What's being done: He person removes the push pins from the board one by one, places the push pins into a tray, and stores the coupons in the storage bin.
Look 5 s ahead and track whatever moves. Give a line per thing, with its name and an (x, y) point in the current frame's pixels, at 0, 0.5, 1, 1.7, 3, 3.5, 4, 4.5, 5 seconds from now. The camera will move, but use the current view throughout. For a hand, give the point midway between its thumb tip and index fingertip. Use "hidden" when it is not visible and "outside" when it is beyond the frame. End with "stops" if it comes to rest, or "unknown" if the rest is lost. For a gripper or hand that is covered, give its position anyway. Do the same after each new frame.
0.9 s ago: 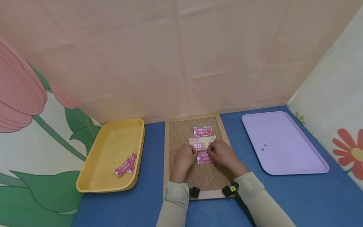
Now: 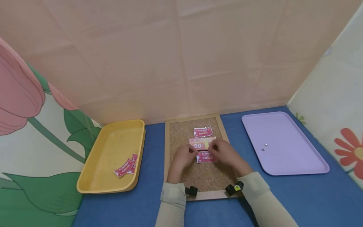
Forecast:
small pink coupon: (206, 157) (184, 142) (140, 139) (116, 144) hidden (132, 156) stops
left hand: (203, 153) (180, 142) (136, 145) (116, 154) (143, 136) (192, 131) (198, 138) (200, 143) (200, 141)
right hand: (216, 150) (230, 136) (248, 129) (278, 133) (253, 132) (219, 133) (209, 132) (211, 134) (211, 136)

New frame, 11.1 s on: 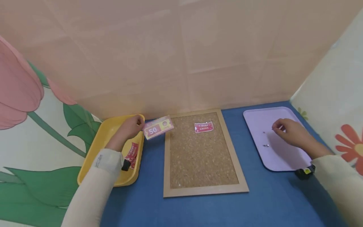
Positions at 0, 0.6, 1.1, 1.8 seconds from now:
pink and yellow 50 coupon: (158, 127) (132, 139) (124, 148) (124, 153)
left hand: (150, 125) (123, 141) (114, 151) (133, 133)
right hand: (279, 129) (293, 140) (295, 141) (288, 134)

